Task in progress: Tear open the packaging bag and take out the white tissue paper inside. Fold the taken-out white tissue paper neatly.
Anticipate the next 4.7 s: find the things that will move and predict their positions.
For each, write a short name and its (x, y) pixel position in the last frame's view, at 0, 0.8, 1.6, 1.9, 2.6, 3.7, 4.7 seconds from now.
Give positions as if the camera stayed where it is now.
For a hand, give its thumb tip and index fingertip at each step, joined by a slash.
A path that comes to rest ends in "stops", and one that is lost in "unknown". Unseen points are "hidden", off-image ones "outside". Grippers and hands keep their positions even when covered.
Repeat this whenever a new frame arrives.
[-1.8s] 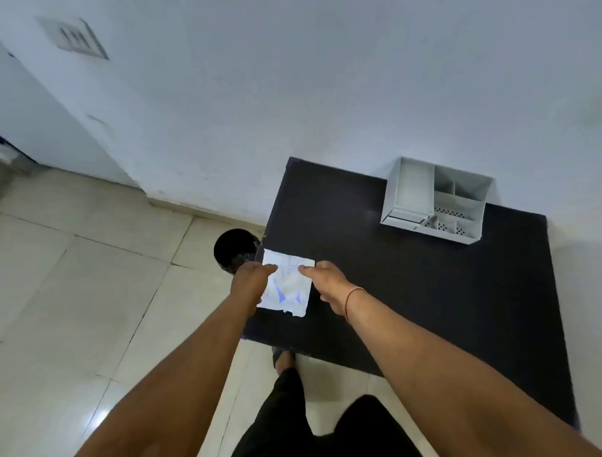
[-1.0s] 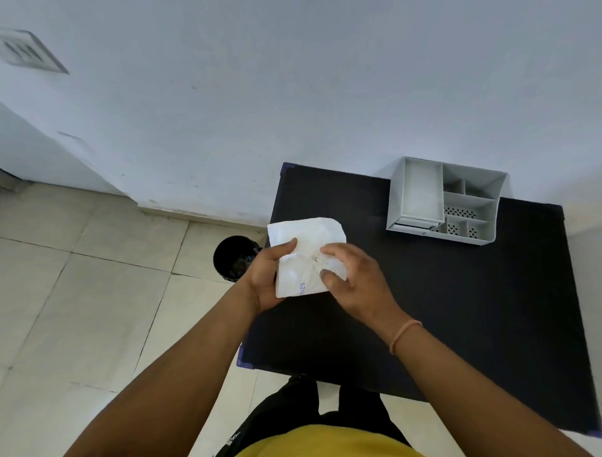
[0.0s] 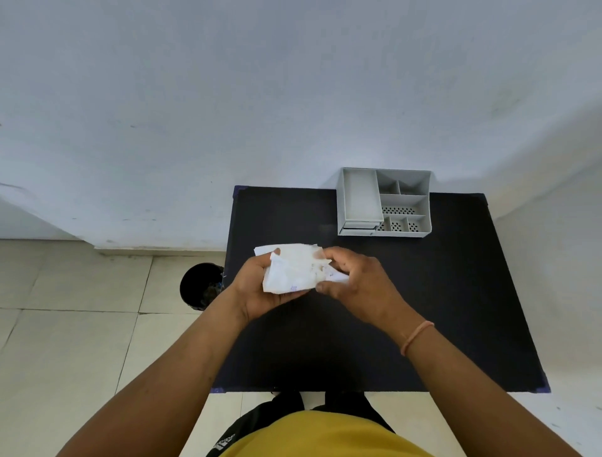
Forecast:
white packaging bag with blue print: (297, 268) (330, 266) (306, 260) (326, 307) (300, 286) (304, 305) (293, 321)
left hand: (281, 256)/(295, 257) (334, 250)/(340, 256) (333, 266)/(339, 264) (328, 285)/(334, 282) (280, 282)/(288, 276) (263, 277)/(274, 285) (322, 267)/(324, 272)
right hand: (317, 287)/(315, 256) (330, 270)/(326, 259) (332, 277)/(322, 285) (325, 305)/(317, 306) (339, 276)/(326, 265) (337, 307)/(323, 296) (389, 282)/(382, 275)

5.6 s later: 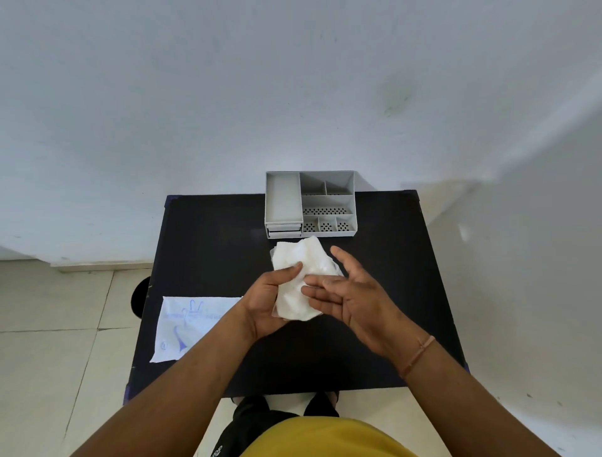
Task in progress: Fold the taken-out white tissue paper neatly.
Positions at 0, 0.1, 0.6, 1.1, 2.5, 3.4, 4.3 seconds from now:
white tissue paper: (303, 277) (306, 278) (343, 274) (339, 257) (343, 269) (296, 272) (282, 252)
left hand: (305, 270)/(318, 271) (310, 271)/(322, 269) (343, 267)/(356, 264) (341, 258)/(346, 252) (331, 280)/(327, 261) (289, 240)/(289, 242) (276, 240)/(285, 249)
right hand: (322, 281)/(330, 247) (339, 276)/(337, 250) (375, 267)/(350, 265) (350, 263)/(352, 245) (359, 282)/(353, 265) (307, 281)/(308, 262) (281, 267)/(284, 257)

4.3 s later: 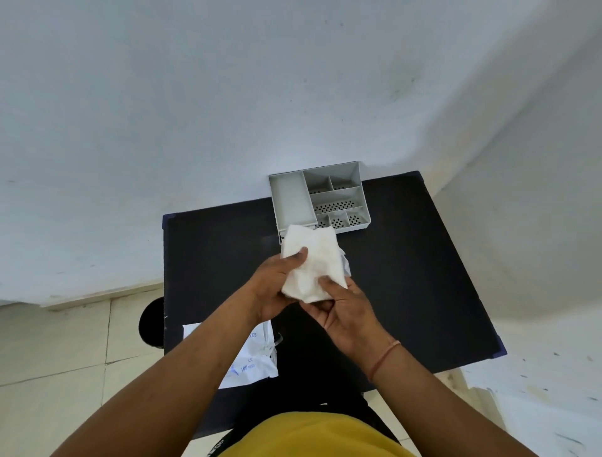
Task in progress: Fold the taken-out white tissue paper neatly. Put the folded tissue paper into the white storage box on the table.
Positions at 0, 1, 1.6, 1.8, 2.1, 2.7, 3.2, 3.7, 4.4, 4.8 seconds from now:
white tissue paper: (313, 263) (317, 274) (321, 273) (322, 274) (328, 275) (339, 271) (338, 263) (319, 268) (298, 251) (298, 254)
small white storage box drawer: (283, 236) (283, 236) (283, 236) (283, 236) (283, 236) (299, 235) (297, 236) (294, 245) (284, 244) (298, 247)
left hand: (306, 252)/(313, 257) (318, 271)/(319, 266) (323, 266)/(322, 262) (311, 249)/(320, 258) (290, 238)/(309, 252) (297, 236)/(295, 236) (293, 238)/(293, 238) (294, 277)/(283, 264) (272, 264)/(279, 261) (288, 260)/(285, 251)
right hand: (317, 279)/(317, 267) (342, 271)/(332, 272) (327, 280)/(333, 270) (330, 282)/(333, 271) (338, 285)/(339, 272) (351, 280)/(351, 266) (346, 272)/(347, 259) (328, 273)/(331, 255) (306, 257)/(311, 242) (305, 256)/(310, 247)

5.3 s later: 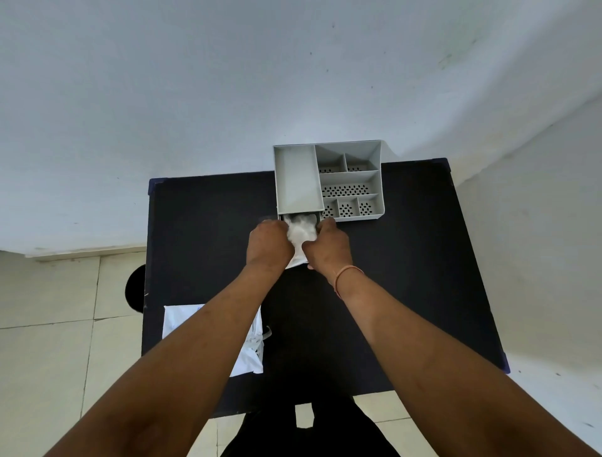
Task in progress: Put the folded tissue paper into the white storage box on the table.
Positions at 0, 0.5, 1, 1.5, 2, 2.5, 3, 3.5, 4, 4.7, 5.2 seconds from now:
white tissue paper: (300, 237) (299, 235) (300, 236) (301, 235) (300, 235) (302, 232) (299, 230) (295, 231) (293, 223) stops
left hand: (279, 244)/(284, 244) (285, 242)/(288, 237) (286, 250)/(287, 233) (293, 240)/(286, 232) (282, 258)/(293, 234) (296, 241)/(293, 222) (285, 233)/(283, 237) (287, 265)/(284, 238) (286, 251)/(290, 228) (281, 251)/(284, 235) (288, 246)/(291, 236)
right hand: (311, 248)/(316, 236) (313, 248)/(312, 233) (316, 257)/(312, 233) (312, 252)/(310, 229) (314, 261)/(310, 225) (308, 264)/(303, 229) (309, 257)/(300, 234) (306, 263)/(292, 231) (306, 252)/(293, 221) (312, 257)/(301, 239) (314, 245)/(307, 232)

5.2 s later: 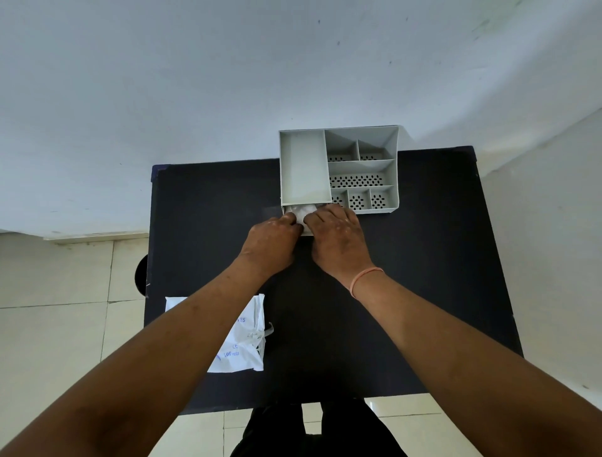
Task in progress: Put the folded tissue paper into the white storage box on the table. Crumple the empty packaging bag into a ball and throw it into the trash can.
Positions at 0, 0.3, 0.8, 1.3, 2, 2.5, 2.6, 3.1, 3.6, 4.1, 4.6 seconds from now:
white packaging bag with blue print: (237, 341) (237, 341) (237, 341) (237, 341) (237, 341) (237, 341) (237, 341) (224, 342) (205, 325) (85, 366) outside
left hand: (292, 240)/(296, 229) (289, 233)/(296, 224) (290, 220)/(289, 216) (287, 213)/(286, 212) (289, 207)/(280, 202) (224, 255)/(211, 253) (211, 279)/(199, 279) (218, 344)/(189, 322) (192, 361)/(172, 347) outside/(40, 415) outside
right hand: (320, 240)/(313, 226) (320, 235)/(314, 226) (327, 220)/(320, 216) (323, 212)/(320, 210) (326, 209)/(321, 204) (247, 279)/(243, 254) (234, 305)/(231, 275) (228, 326)/(228, 317) (178, 336)/(172, 337) (47, 410)/(35, 420) outside

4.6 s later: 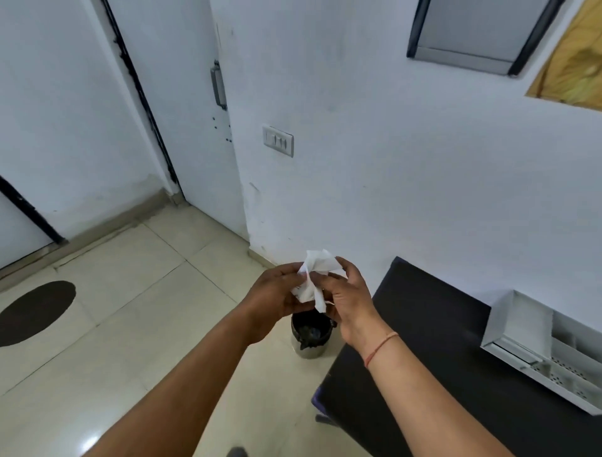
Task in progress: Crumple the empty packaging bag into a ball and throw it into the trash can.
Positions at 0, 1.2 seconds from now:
white packaging bag with blue print: (318, 276) (328, 269)
left hand: (304, 281)/(317, 270) (322, 232)/(317, 245)
right hand: (310, 277)/(328, 259) (328, 257)/(332, 255)

